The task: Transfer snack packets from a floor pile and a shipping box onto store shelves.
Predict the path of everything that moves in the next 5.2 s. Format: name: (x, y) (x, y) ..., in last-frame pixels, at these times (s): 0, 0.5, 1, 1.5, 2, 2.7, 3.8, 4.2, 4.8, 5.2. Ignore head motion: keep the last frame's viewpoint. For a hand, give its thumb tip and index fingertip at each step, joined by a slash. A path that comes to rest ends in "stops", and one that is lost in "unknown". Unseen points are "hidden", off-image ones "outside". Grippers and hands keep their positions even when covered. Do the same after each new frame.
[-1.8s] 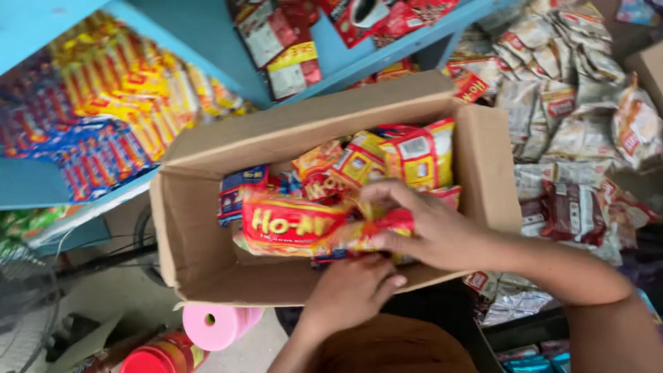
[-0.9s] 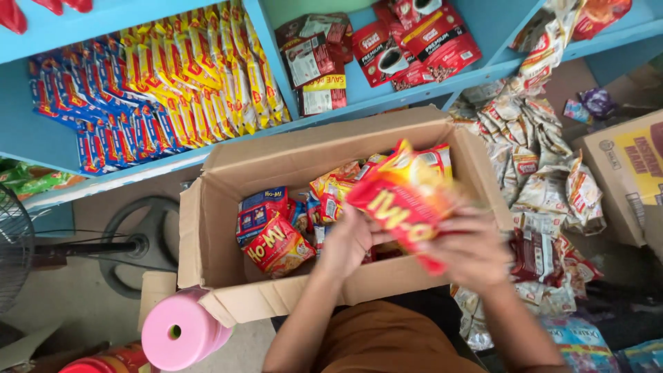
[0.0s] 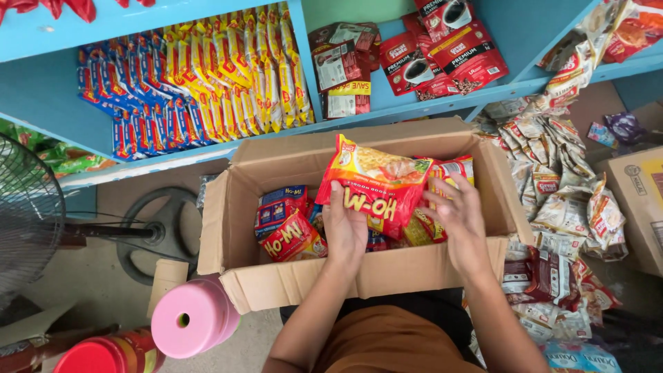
red and yellow Ho-Mi noodle packet: (373, 186) (396, 199) (413, 209) (408, 202) (439, 101) outside outside outside stops
red and yellow Ho-Mi noodle packet: (366, 203) (366, 203) (366, 203) (366, 203) (366, 203) (366, 203) (366, 203) (366, 203) (364, 211) (373, 144)
left hand: (333, 184)/(345, 173) (368, 193)/(372, 189) (418, 202)/(412, 193) (416, 213)/(413, 208) (419, 117)/(425, 93) outside outside (388, 87)/(398, 72) (336, 209)/(345, 193) (347, 162)/(335, 168)
right hand: (442, 208)/(453, 178) (402, 219)/(416, 178) (423, 200)/(424, 205) (443, 190)/(439, 188) (435, 188)/(457, 137) outside outside outside (375, 215)/(364, 190) (395, 127)/(402, 101)

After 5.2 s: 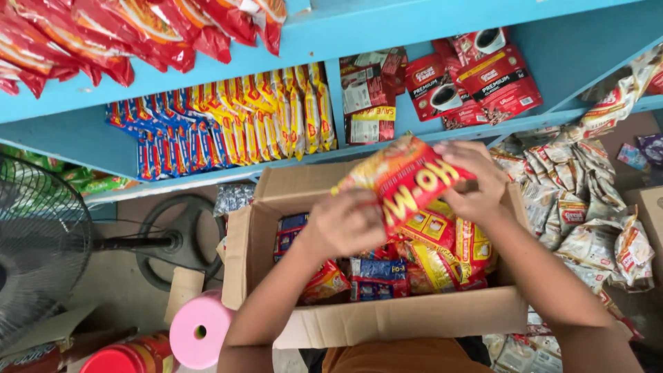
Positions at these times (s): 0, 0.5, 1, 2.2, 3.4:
red and yellow Ho-Mi noodle packet: (404, 181) (408, 200) outside outside outside
left hand: (385, 221)/(373, 229) (379, 205)/(374, 209) outside outside outside
right hand: (433, 175)/(445, 153) (429, 215)/(441, 196) (597, 28)/outside outside outside

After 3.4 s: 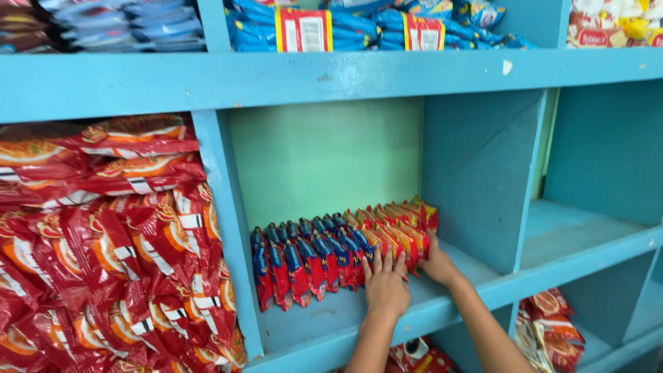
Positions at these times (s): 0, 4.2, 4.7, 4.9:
left hand: (404, 282)/(400, 250) outside outside outside
right hand: (420, 261)/(433, 226) outside outside outside

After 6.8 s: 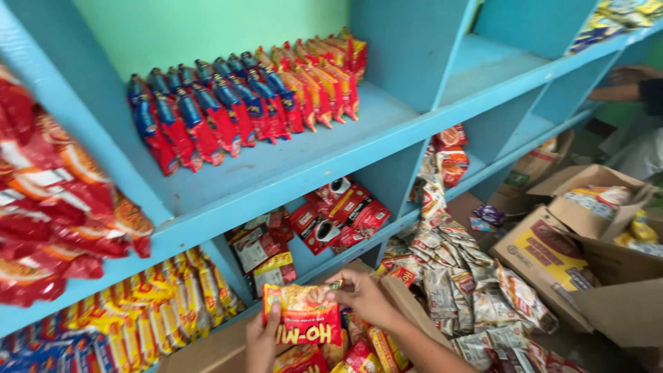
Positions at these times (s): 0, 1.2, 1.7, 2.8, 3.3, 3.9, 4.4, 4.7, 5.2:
red and yellow Ho-Mi noodle packet: (302, 315) (303, 295) (302, 296) (303, 288) (348, 190) (355, 86) (347, 85) stops
left hand: (277, 309)/(282, 308) (272, 306)/(278, 301) (269, 304)/(278, 303) (266, 294)/(286, 279) (332, 208)/(328, 175) (343, 124)/(344, 84) (334, 124)/(342, 94) stops
right hand: (328, 296)/(327, 286) (341, 274)/(345, 278) (339, 276)/(347, 278) (323, 302)/(307, 285) (358, 216)/(364, 174) (358, 103)/(365, 80) (347, 109)/(349, 74) (348, 109)/(347, 74) (340, 108)/(358, 70)

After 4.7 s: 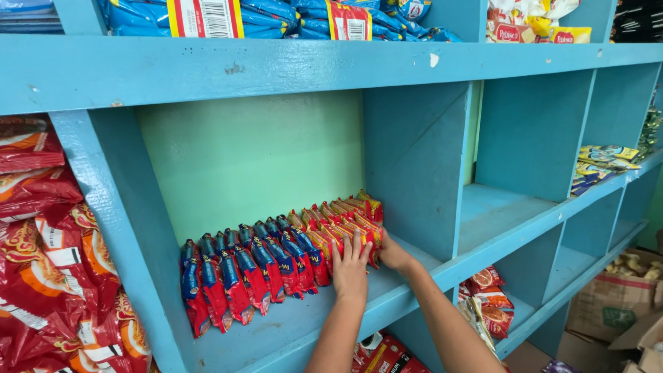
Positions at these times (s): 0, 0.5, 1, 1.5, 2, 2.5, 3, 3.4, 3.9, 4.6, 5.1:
red and yellow Ho-Mi noodle packet: hidden hidden hidden outside outside outside outside outside outside outside (384, 296)
left hand: (362, 267)/(369, 240) (362, 265)/(368, 241) outside/(348, 346) outside outside outside outside outside outside outside (361, 310)/(369, 282)
right hand: (375, 253)/(372, 222) (367, 252)/(382, 219) (372, 316)/(371, 303) outside outside outside outside outside outside outside (390, 325)/(398, 289)

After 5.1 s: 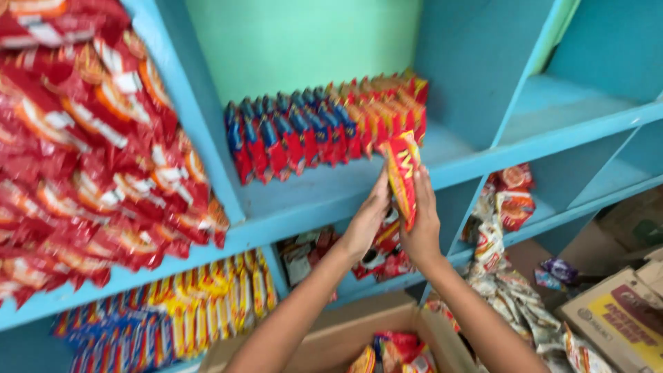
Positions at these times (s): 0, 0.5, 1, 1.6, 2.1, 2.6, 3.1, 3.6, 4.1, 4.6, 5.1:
red and yellow Ho-Mi noodle packet: (403, 178) (426, 121) stops
red and yellow Ho-Mi noodle packet: hidden hidden hidden hidden (405, 362) (360, 324) (347, 328) (377, 339) (374, 345) (357, 320) (418, 252)
left hand: (378, 187)/(389, 165) (414, 153)/(416, 119) (402, 156)/(413, 135) (402, 175)/(404, 155) (360, 344)/(361, 342) (335, 316)/(361, 340) (326, 317)/(337, 322) (358, 340)/(364, 339) (369, 354)/(370, 347) (351, 332)/(353, 324) (422, 315)/(406, 250)
right hand: (405, 207)/(419, 173) (425, 134)/(422, 113) (424, 132)/(419, 115) (442, 130)/(455, 100) (412, 365)/(385, 337) (384, 344)/(385, 343) (389, 349)/(378, 309) (409, 318)/(401, 319) (408, 315)/(409, 333) (420, 330)/(414, 334) (408, 292)/(438, 249)

